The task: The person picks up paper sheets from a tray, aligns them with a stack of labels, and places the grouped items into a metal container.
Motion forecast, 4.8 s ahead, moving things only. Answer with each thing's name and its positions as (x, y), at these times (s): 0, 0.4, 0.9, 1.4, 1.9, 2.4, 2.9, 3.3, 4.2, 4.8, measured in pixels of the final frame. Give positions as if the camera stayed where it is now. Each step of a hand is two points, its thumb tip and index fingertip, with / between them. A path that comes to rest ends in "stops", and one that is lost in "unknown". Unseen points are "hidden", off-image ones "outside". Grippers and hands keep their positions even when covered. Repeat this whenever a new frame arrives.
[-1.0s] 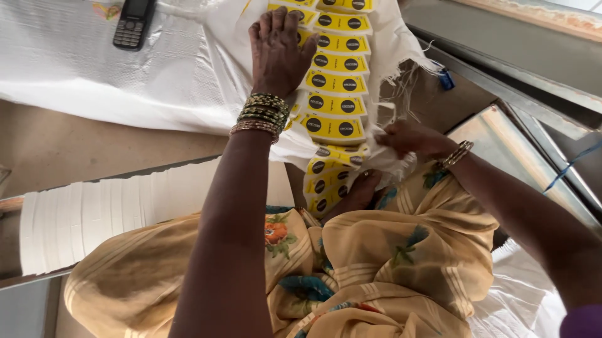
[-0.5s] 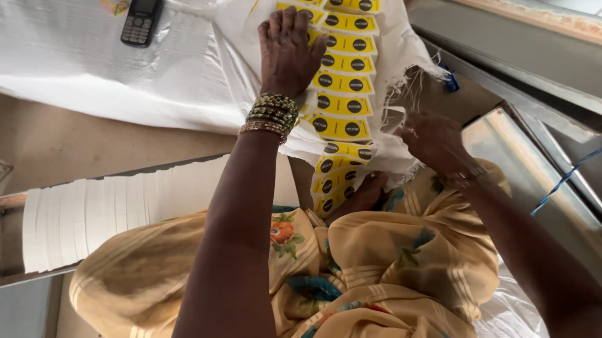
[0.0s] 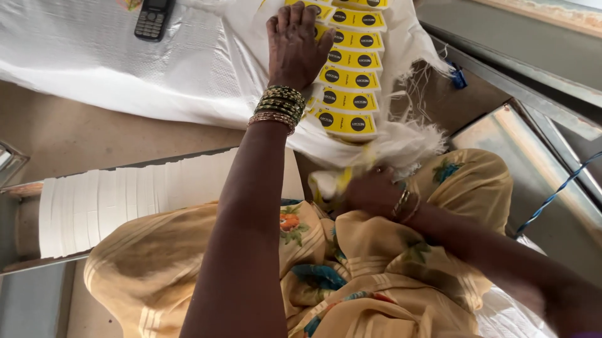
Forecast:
strip of yellow printed labels: (331, 188) (341, 187) (329, 189) (339, 190) (375, 170) hidden hidden hidden hidden hidden
left hand: (329, 33)/(311, 10) (329, 32)/(311, 11) (330, 33)/(312, 10) (332, 30)/(314, 9) (330, 31)/(311, 12) (330, 37)/(313, 15) (332, 31)/(309, 0) (333, 31)/(314, 10) (358, 63)/(341, 16) (340, 40)/(329, 16)
right hand: (351, 205)/(354, 203) (420, 180)/(419, 177) (335, 172)/(335, 154) (376, 193)/(369, 187) (431, 136)/(425, 137) outside (336, 150)/(334, 141) (336, 179)/(330, 147) (365, 141)/(357, 112) (348, 122)/(340, 100)

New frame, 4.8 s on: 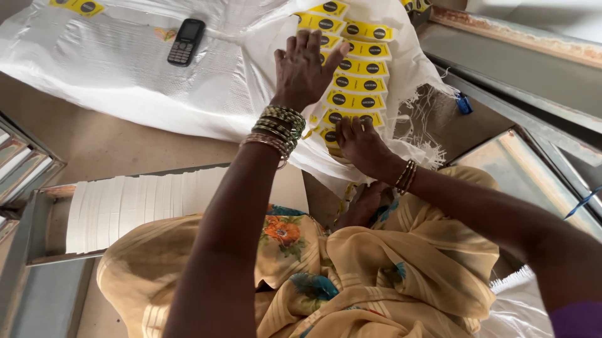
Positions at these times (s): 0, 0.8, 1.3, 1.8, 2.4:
bunch of yellow labels with white backs: (350, 124) (352, 124) (354, 119) (352, 118) (443, 139)
left hand: (343, 67)/(334, 45) (337, 68)/(320, 39) (336, 69)/(320, 40) (334, 66)/(317, 38) (331, 75)/(318, 49)
right hand: (350, 140)/(343, 120) (354, 135)/(344, 113) (369, 122)/(346, 111) (354, 133)/(344, 110) (455, 148)/(449, 130)

